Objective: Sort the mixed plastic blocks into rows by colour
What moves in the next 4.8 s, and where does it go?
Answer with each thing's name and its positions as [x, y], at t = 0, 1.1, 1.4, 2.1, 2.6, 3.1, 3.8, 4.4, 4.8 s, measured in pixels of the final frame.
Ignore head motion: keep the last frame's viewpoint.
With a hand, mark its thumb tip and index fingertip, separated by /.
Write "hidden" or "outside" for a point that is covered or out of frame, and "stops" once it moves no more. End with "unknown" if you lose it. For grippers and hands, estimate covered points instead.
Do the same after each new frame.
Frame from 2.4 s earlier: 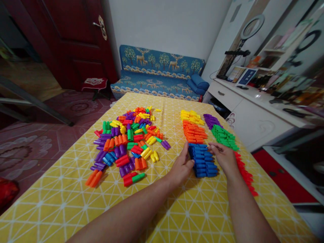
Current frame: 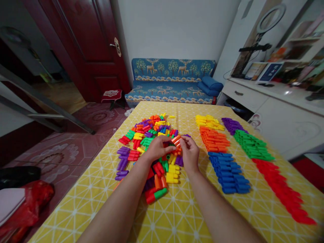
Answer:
orange plastic block: [177, 141] [173, 146] [184, 130] [192, 127] [186, 123] [190, 130] [213, 126] [221, 140] hidden
left hand: [177, 147]/[175, 144] [171, 139]/[166, 148] [169, 136]/[170, 146] stops
right hand: [181, 139]/[180, 138] [170, 151]/[170, 140] [180, 134]/[184, 128] [189, 127]/[193, 125] [182, 126]/[188, 123] [187, 130]/[191, 130] [209, 132]/[212, 123] [216, 146]/[211, 137] [198, 141]/[196, 134]

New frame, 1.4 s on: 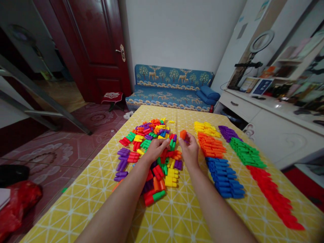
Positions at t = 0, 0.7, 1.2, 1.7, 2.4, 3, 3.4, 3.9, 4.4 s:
orange plastic block: [183, 135] [190, 132] [186, 128] [189, 135] [211, 132] [218, 146] hidden hidden hidden
purple plastic block: [186, 143] [186, 143] [186, 143] [186, 143] [186, 143] [186, 143] [186, 143] [177, 142] [174, 145]
left hand: [170, 140]/[169, 150] [170, 140]/[170, 150] [171, 140]/[170, 150] [170, 139]/[170, 150] [169, 140]/[170, 150] [169, 139]/[170, 150] [170, 141]/[169, 150] [168, 146]/[172, 134] [169, 144]/[172, 139]
right hand: [180, 138]/[183, 133] [188, 132]/[192, 131] [182, 131]/[187, 128] [186, 135]/[189, 136] [207, 137]/[210, 130] [213, 152]/[209, 143] [197, 146]/[195, 139] [174, 146]/[175, 134] [171, 147]/[173, 139]

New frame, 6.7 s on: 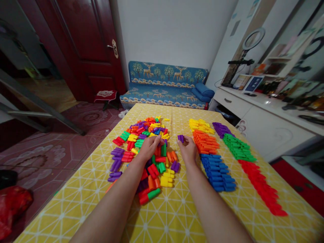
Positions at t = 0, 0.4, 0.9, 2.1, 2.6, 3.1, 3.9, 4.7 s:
purple plastic block: [181, 138] [174, 137] [192, 119] [224, 128] hidden hidden hidden hidden
left hand: [162, 135]/[164, 145] [162, 135]/[164, 144] [161, 135]/[164, 144] [162, 135]/[164, 144] [161, 136]/[163, 143] [163, 139]/[166, 137] [157, 135]/[161, 139] [163, 145]/[168, 143]
right hand: [179, 140]/[182, 137] [173, 141]/[176, 135] [191, 127]/[194, 118] [228, 132]/[224, 127] [183, 140]/[183, 133] [162, 154]/[163, 141] [168, 149]/[168, 142] [176, 143]/[172, 142]

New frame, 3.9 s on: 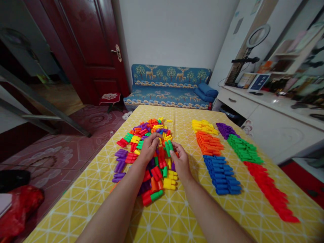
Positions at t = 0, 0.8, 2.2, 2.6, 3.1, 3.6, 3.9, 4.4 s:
green plastic block: [169, 148] [170, 148] [249, 150] hidden hidden hidden hidden hidden
orange plastic block: [170, 163] [170, 163] [170, 163] [170, 163] [171, 149] [171, 146] [171, 147] [169, 145]
left hand: [159, 137]/[163, 140] [165, 146]/[170, 145] [162, 143]/[167, 143] [162, 143]/[166, 142] [165, 142]/[167, 141] [172, 151]/[171, 142] [172, 151]/[172, 143] [170, 146]/[170, 141]
right hand: [170, 151]/[170, 144] [178, 144]/[174, 143] [244, 152]/[245, 149] [212, 149]/[209, 143] [168, 152]/[167, 144] [171, 146]/[171, 141] [172, 145]/[173, 143] [169, 148]/[170, 142]

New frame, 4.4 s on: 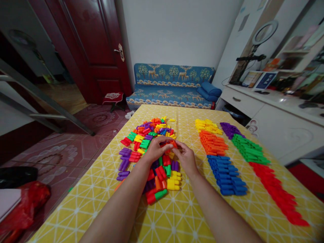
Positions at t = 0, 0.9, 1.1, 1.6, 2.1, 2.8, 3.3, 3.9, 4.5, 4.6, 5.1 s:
orange plastic block: [174, 144] [218, 142] [217, 142] hidden hidden hidden hidden hidden hidden hidden hidden
left hand: [174, 145]/[173, 140] [166, 137]/[173, 139] [166, 137]/[172, 139] [165, 137]/[172, 139] [166, 137]/[172, 140] [166, 137]/[172, 140] [166, 137]/[172, 140] [166, 136]/[172, 140] [165, 136]/[170, 141] [163, 134]/[167, 140] [155, 118]/[153, 117]
right hand: [173, 147]/[174, 141] [215, 144]/[214, 139] [215, 144]/[212, 139] [218, 138]/[215, 136] [222, 148]/[218, 141] [221, 149]/[217, 140] [217, 144]/[214, 138] [215, 145]/[212, 139] [180, 159]/[180, 149] [175, 160]/[176, 150] [178, 156]/[175, 152]

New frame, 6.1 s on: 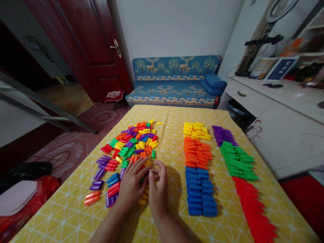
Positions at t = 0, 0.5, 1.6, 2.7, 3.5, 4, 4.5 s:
left hand: [147, 176]/[153, 166] [145, 175]/[153, 167] [148, 178]/[152, 169] [148, 176]/[151, 173] stops
right hand: [152, 171]/[156, 162] [149, 173]/[150, 164] [149, 168]/[152, 166] [207, 161]/[203, 152] [196, 156]/[191, 150] [197, 156]/[193, 149] [200, 157]/[194, 149]

